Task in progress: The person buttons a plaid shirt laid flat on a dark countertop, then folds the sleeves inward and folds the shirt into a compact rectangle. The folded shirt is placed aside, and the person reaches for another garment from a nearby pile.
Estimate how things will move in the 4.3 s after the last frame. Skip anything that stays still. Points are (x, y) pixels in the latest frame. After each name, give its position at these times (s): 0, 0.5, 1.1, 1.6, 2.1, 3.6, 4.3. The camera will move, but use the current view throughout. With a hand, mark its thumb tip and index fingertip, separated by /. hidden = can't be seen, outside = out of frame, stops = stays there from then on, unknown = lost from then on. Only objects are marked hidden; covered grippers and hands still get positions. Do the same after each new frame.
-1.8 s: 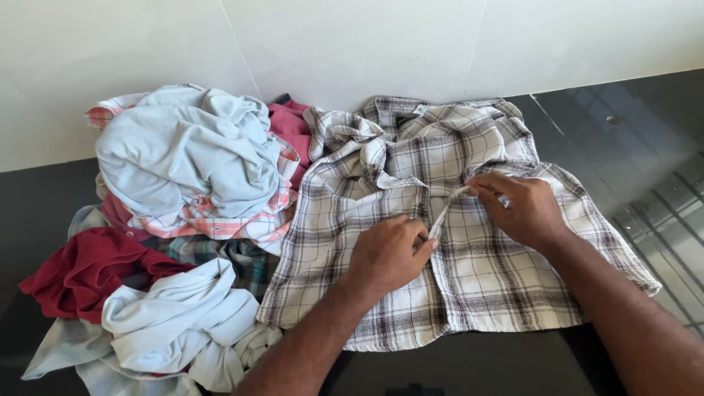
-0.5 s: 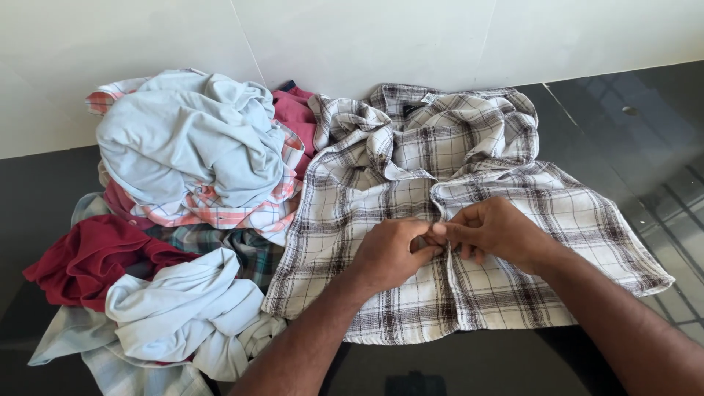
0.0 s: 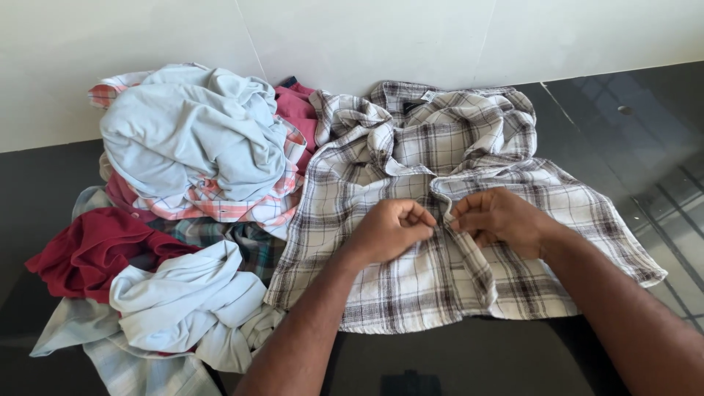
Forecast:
right hand: (456, 223)/(452, 224) (455, 219)/(451, 219) (452, 215)/(460, 231) (437, 228)/(439, 230) (437, 229)/(435, 232) (434, 238)/(440, 238) (445, 253)/(464, 266)

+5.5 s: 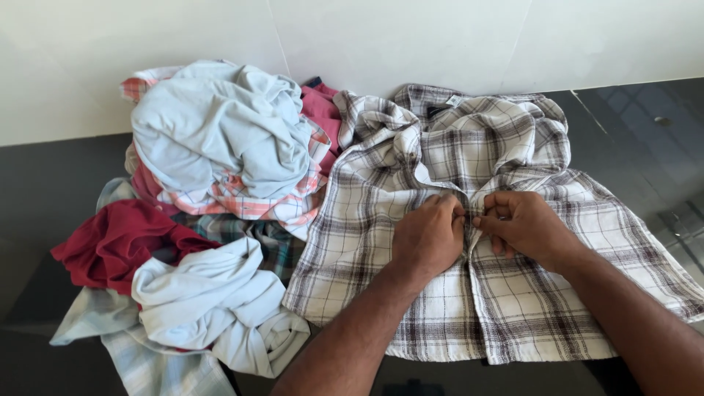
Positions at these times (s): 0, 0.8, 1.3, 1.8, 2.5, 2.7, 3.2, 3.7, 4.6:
left hand: (460, 224)/(456, 214) (461, 211)/(457, 205) (464, 214)/(461, 206) (462, 215)/(462, 208) (461, 212)/(462, 204) (458, 211)/(457, 205) (466, 210)/(455, 205) (460, 213)/(455, 210) (456, 211)/(454, 191)
right hand: (476, 222)/(481, 228) (484, 222)/(494, 199) (476, 218)/(483, 210) (473, 220)/(475, 216) (475, 215)/(470, 212) (473, 216)/(470, 214) (473, 216)/(473, 212) (468, 220)/(469, 217) (471, 212)/(470, 210)

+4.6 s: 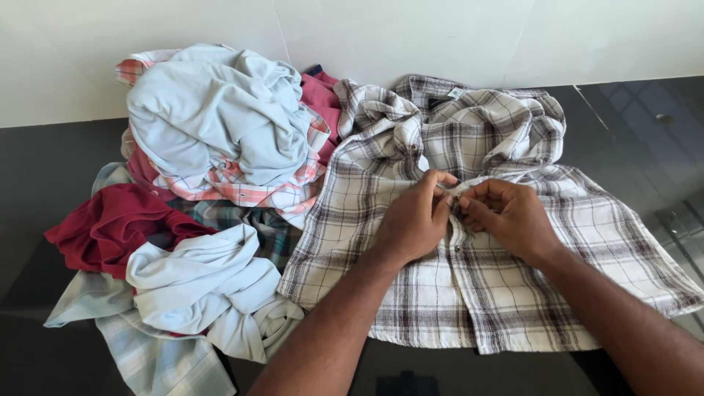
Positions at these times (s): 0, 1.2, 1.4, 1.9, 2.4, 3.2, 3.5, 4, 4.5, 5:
white and brown plaid shirt: (464, 217) (467, 208) (469, 200) (467, 244) (472, 245) (472, 242) (476, 232) (468, 233) stops
left hand: (450, 203)/(448, 183) (348, 285)/(348, 270) (344, 270)/(342, 254) (365, 339)/(339, 316) (367, 180)/(352, 162) (381, 137)/(372, 145) (317, 126)/(318, 139) (323, 119)/(322, 106) (363, 163)/(310, 117) (332, 229)/(314, 231)
right hand: (465, 205)/(464, 203) (590, 281)/(588, 259) (609, 264)/(609, 241) (605, 306)/(606, 298) (605, 182)/(592, 161) (540, 136)/(541, 151) (605, 135)/(614, 145) (569, 78)/(565, 91) (524, 106)/(519, 112) (570, 195)/(588, 205)

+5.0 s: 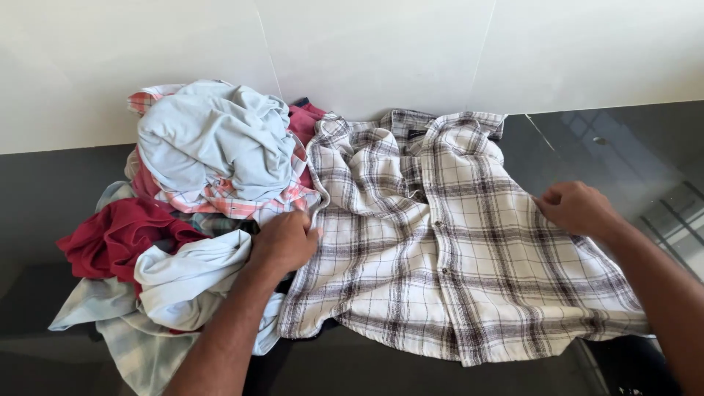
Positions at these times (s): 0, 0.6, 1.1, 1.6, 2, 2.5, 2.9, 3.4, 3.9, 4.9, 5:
left hand: (320, 230)/(304, 233) (316, 268)/(307, 259) (316, 295)/(311, 294) (298, 290)/(281, 309) (288, 322)/(263, 340) (360, 225)/(346, 233) (377, 213)/(364, 181) (371, 211)/(354, 187) (389, 207)/(371, 199) (421, 200)/(421, 187) (421, 201)/(421, 189)
right hand: (531, 200)/(549, 209) (562, 236)/(593, 244) (595, 268)/(604, 259) (603, 247)/(621, 254) (604, 289)/(621, 284) (498, 235)/(500, 224) (460, 260)/(460, 212) (430, 295)/(427, 236) (432, 263)/(425, 233) (423, 195)/(439, 198) (425, 196)/(437, 198)

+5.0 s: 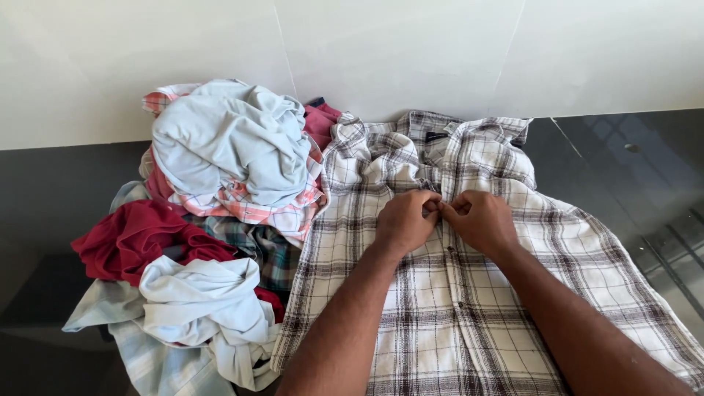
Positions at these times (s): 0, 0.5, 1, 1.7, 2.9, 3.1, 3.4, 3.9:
right hand: (443, 210)/(455, 212) (436, 224)/(450, 216) (436, 217)/(452, 215) (448, 215)/(455, 210) (451, 208)/(450, 206) (450, 210)/(449, 206) stops

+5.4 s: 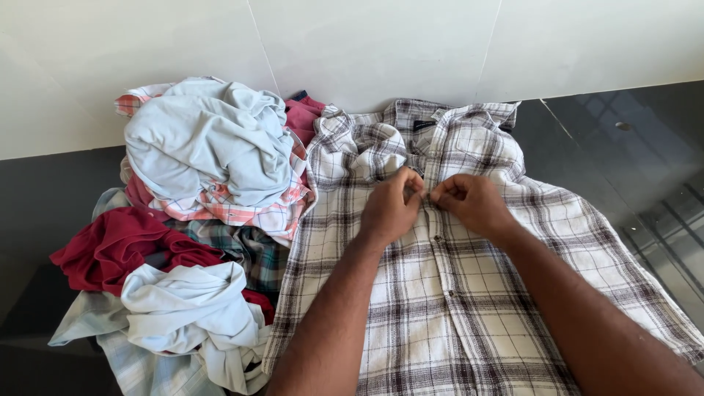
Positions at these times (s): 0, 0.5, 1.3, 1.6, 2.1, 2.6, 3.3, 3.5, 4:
white and brown plaid shirt: (447, 252) (451, 262) (451, 262) (453, 267) (451, 261) (447, 248) stops
left hand: (424, 193)/(423, 186) (395, 196)/(369, 175) (399, 214)/(354, 183) (400, 214)/(353, 185) (423, 181)/(418, 174) (421, 185)/(410, 178) (426, 184)/(424, 174) stops
right hand: (437, 198)/(438, 198) (513, 172)/(521, 171) (506, 192)/(533, 187) (512, 189)/(539, 188) (463, 163)/(462, 162) (425, 182)/(451, 178) (443, 182)/(453, 185) (444, 179)/(452, 179) (440, 182)/(445, 176)

